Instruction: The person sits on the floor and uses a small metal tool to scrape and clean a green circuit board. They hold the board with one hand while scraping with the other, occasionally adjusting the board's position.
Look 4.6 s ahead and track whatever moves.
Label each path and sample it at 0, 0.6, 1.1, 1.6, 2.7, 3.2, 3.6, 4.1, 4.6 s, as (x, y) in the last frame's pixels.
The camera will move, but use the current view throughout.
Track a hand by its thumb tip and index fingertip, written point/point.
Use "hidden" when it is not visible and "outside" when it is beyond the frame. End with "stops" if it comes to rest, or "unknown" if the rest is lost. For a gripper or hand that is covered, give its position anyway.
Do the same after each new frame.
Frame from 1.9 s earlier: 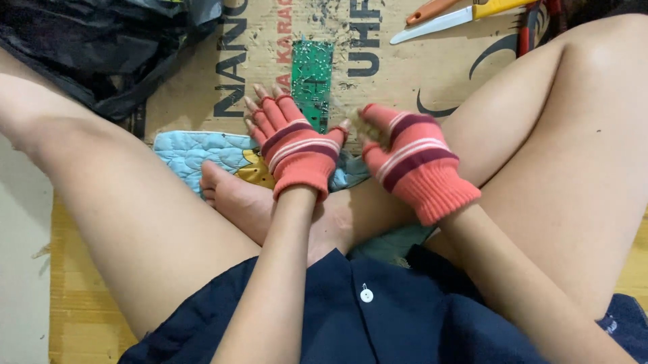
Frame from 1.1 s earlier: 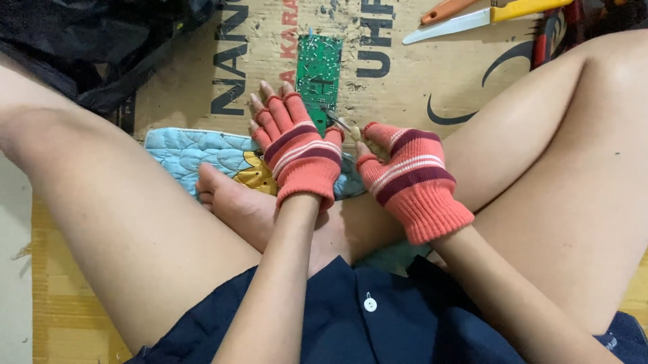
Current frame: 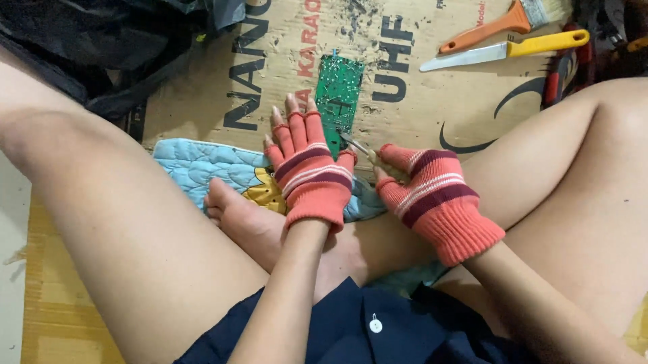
small flathead screwdriver: (369, 153) (367, 148) (348, 138) (373, 142) (356, 142) (347, 133) (349, 133) (355, 118) (370, 117)
right hand: (383, 181)/(373, 157) (378, 179)/(375, 158) (355, 165)/(347, 147) (388, 160)/(381, 134) (374, 158)/(362, 136) (358, 148)/(349, 127) (357, 149)/(353, 127) (367, 136)/(360, 113) (372, 130)/(367, 104)

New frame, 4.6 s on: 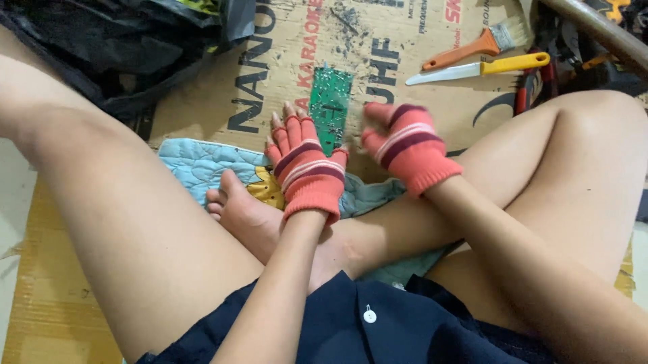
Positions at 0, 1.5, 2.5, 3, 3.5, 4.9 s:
small flathead screwdriver: (361, 121) (354, 107) (347, 124) (366, 126) (348, 109) (380, 72)
left hand: (345, 150)/(305, 118) (346, 146)/(304, 116) (341, 147)/(303, 115) (345, 145)/(302, 114) (344, 148)/(302, 112) (350, 139)/(322, 82)
right hand: (363, 131)/(358, 110) (359, 130)/(359, 101) (357, 143)/(352, 119) (371, 146)/(361, 116) (357, 127)/(342, 109) (379, 88)/(390, 73)

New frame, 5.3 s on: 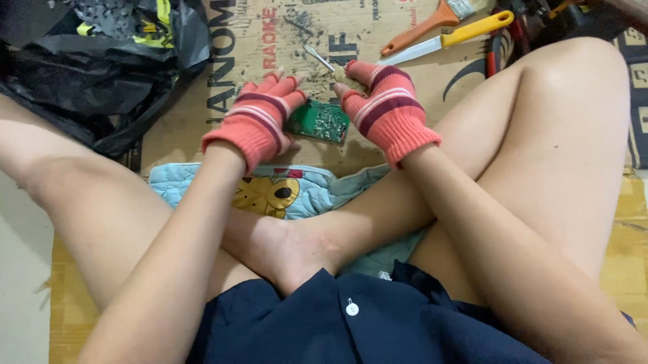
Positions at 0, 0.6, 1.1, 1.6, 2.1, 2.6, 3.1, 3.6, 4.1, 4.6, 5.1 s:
green circuit board: (298, 115) (282, 95) (290, 119) stops
small flathead screwdriver: (335, 72) (339, 63) (319, 114) (336, 126) (342, 128) (343, 127) (330, 139) (339, 116) (338, 116) (342, 123) (338, 128)
left hand: (298, 147)/(307, 97) (298, 114)/(268, 80) (317, 136)/(291, 106) (318, 127)/(291, 100) stops
right hand: (336, 89)/(349, 68) (339, 79)/(349, 58) (320, 129)/(316, 105) (343, 138)/(338, 122) (347, 138)/(343, 125) (351, 140)/(346, 125) (334, 147)/(321, 125) (344, 131)/(339, 112) (344, 131)/(341, 115) (348, 140)/(344, 126) (348, 144)/(337, 137)

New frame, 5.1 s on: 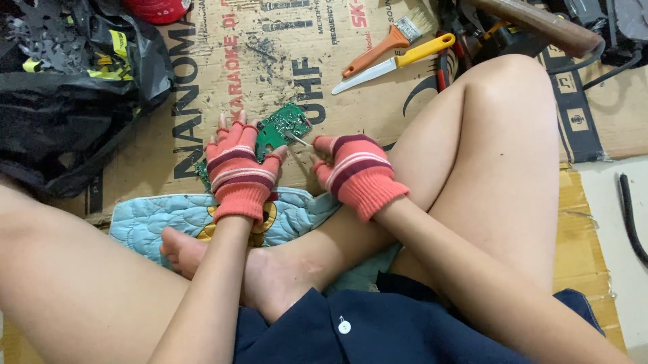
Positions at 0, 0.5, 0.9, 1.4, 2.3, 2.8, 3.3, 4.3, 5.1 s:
small flathead screwdriver: (311, 148) (310, 151) (312, 147) (313, 149) (313, 141) (313, 157) (315, 145) (317, 133) (294, 138)
right hand: (322, 163)/(311, 156) (316, 165)/(311, 153) (319, 164)/(310, 149) (320, 163)/(313, 150) (319, 159)/(312, 148) (316, 167)/(312, 156) (318, 163)/(314, 153) (319, 145)/(316, 127) (299, 151)/(298, 140)

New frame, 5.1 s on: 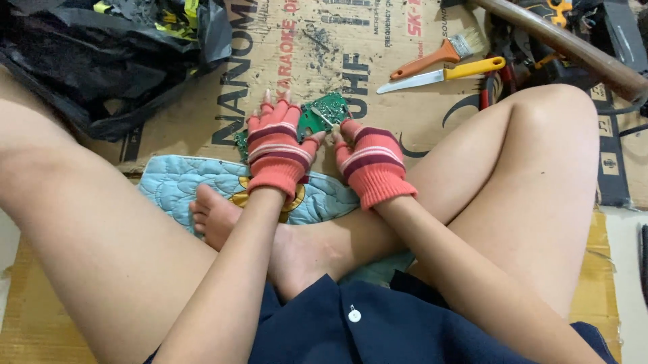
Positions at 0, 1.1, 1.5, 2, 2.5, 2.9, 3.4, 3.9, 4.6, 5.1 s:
green circuit board: (300, 122) (301, 124) (300, 124) (304, 128) (312, 154) (297, 122) (288, 126) (285, 122) (295, 113) (297, 109)
small flathead screwdriver: (333, 127) (351, 110) (356, 111) (362, 106) (365, 97) (372, 95) (346, 143) (348, 130) (365, 110) (337, 129)
left hand: (325, 134)/(297, 109) (324, 137)/(300, 113) (322, 138)/(300, 115) (320, 144)/(305, 111) (323, 152)/(321, 138) (303, 112)/(307, 103) (210, 77)/(221, 67) (269, 148)/(251, 128) (275, 124)/(267, 104) (292, 133)/(266, 108)
right hand: (336, 140)/(336, 131) (349, 119)/(350, 114) (358, 116)/(359, 113) (361, 118)/(366, 108) (365, 106)/(368, 96) (371, 100)/(384, 93) (352, 152)/(351, 143) (353, 142)/(352, 126) (370, 122)/(371, 108) (342, 147)/(339, 127)

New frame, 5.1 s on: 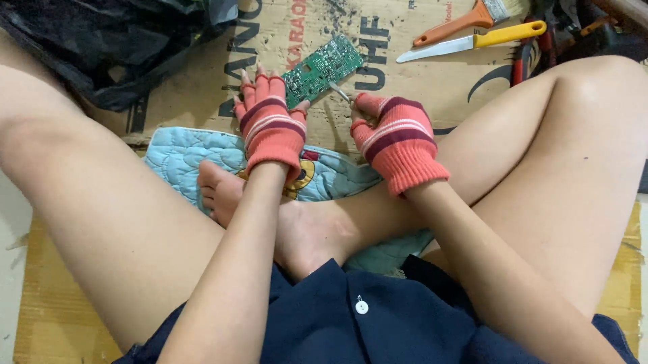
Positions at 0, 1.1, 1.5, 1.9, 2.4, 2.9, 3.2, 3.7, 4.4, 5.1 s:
small flathead screwdriver: (351, 102) (344, 95) (350, 97) (332, 81) (329, 89) (332, 89) (335, 89) (331, 87) (327, 74) (309, 93)
right hand: (356, 122)/(354, 99) (346, 104)/(343, 92) (357, 112)/(352, 99) (337, 94)/(330, 84) (333, 99)/(328, 92) (336, 95)/(333, 89) (343, 97)/(338, 89) (331, 103)/(330, 98) (327, 89)/(327, 81) (309, 107)/(315, 115)

